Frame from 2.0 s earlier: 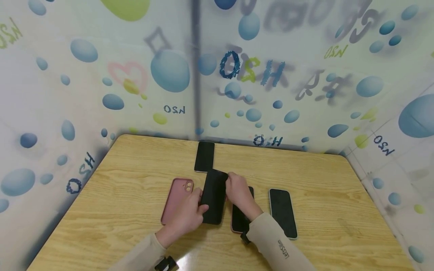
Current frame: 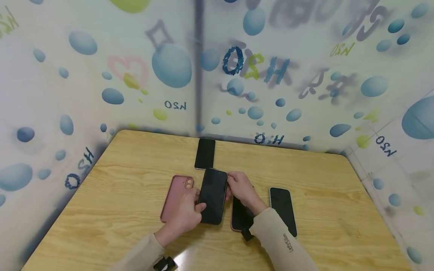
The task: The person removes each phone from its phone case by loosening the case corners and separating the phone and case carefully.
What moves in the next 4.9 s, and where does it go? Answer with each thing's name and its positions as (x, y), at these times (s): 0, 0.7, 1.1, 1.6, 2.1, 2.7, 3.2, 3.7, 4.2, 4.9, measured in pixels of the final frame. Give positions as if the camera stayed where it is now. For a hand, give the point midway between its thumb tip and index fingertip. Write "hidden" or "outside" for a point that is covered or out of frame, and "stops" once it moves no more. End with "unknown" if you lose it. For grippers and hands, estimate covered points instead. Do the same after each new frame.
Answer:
black-screen smartphone: (213, 196) (213, 194) (212, 191) (211, 188) (212, 189) (215, 190) (215, 191) (214, 192) (213, 191) (212, 188)
right hand: (222, 180) (220, 186) (219, 193) (217, 203) (215, 204) (219, 211) (216, 212) (214, 213) (214, 213) (217, 217)

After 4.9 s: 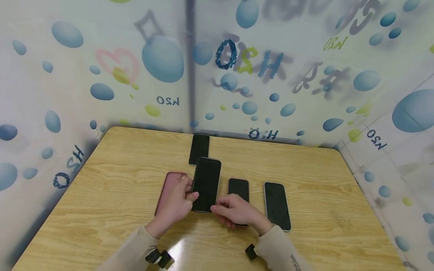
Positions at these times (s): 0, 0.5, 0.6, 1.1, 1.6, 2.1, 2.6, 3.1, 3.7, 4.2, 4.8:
black-screen smartphone: (206, 184) (207, 186) (207, 186) (208, 187) (207, 186) (209, 185) (212, 186) (212, 184) (216, 179) (226, 170) (231, 164)
right hand: (212, 214) (209, 215) (209, 215) (207, 214) (208, 212) (211, 210) (216, 210) (219, 209) (222, 203) (231, 193) (234, 185)

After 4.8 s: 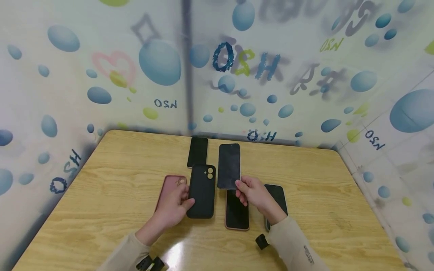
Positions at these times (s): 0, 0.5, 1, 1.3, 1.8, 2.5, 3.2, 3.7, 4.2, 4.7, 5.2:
black-screen smartphone: (229, 166) (231, 161) (230, 160) (228, 159) (225, 159) (224, 156) stops
black phone case: (201, 192) (202, 193) (202, 194) (203, 195) (202, 196) (202, 197) (202, 197) (203, 199) (202, 201) stops
left hand: (190, 197) (190, 198) (190, 200) (191, 200) (190, 202) (189, 202) (190, 203) (190, 203) (191, 205) (191, 209) (188, 211)
right hand: (233, 187) (234, 180) (233, 176) (230, 174) (226, 173) (226, 170) (226, 168) (229, 168) (235, 168) (233, 171) (233, 172)

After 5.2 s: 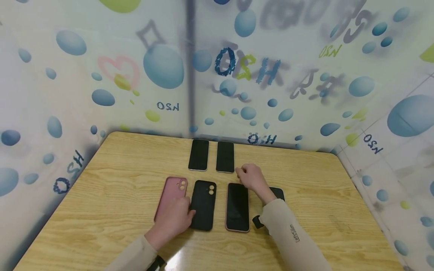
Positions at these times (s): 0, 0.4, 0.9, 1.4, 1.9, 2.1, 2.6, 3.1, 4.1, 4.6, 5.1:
black-screen smartphone: (237, 207) (237, 207) (237, 207) (237, 207) (237, 207) (238, 207) (238, 207) (236, 205) (230, 198) stops
pink phone case: (237, 208) (237, 208) (237, 208) (237, 208) (237, 208) (238, 208) (238, 208) (236, 206) (230, 199) stops
left hand: (189, 212) (192, 208) (204, 205) (211, 206) (214, 207) (214, 208) (216, 208) (214, 206) (219, 207) (221, 211) (221, 213)
right hand: (234, 174) (239, 176) (245, 183) (246, 191) (240, 195) (238, 195) (238, 195) (240, 187) (236, 180) stops

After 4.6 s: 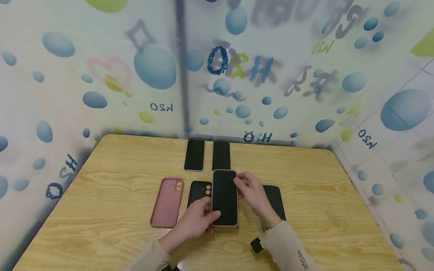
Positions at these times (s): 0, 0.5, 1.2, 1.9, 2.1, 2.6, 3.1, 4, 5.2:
black-screen smartphone: (224, 198) (224, 200) (224, 200) (224, 202) (223, 202) (223, 202) (222, 199) (218, 192) (220, 193)
pink phone case: (224, 199) (224, 201) (224, 201) (223, 202) (222, 202) (222, 202) (221, 199) (217, 192) (220, 194)
left hand: (217, 211) (217, 213) (216, 214) (215, 216) (214, 216) (212, 216) (212, 212) (208, 204) (209, 204)
right hand: (231, 179) (232, 180) (232, 181) (233, 183) (232, 183) (231, 182) (231, 180) (223, 202) (219, 214)

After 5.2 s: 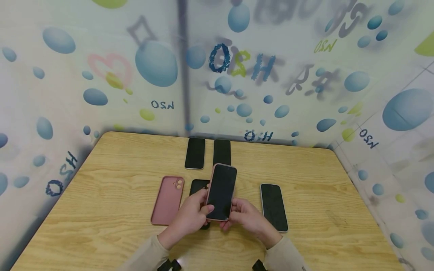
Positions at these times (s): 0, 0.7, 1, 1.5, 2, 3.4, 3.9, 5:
black-screen smartphone: (221, 192) (220, 192) (219, 192) (216, 190) (217, 190) (221, 192) (226, 190) (240, 184)
right hand: (220, 212) (219, 212) (219, 211) (222, 213) (223, 214) (220, 212) (231, 209) (244, 202)

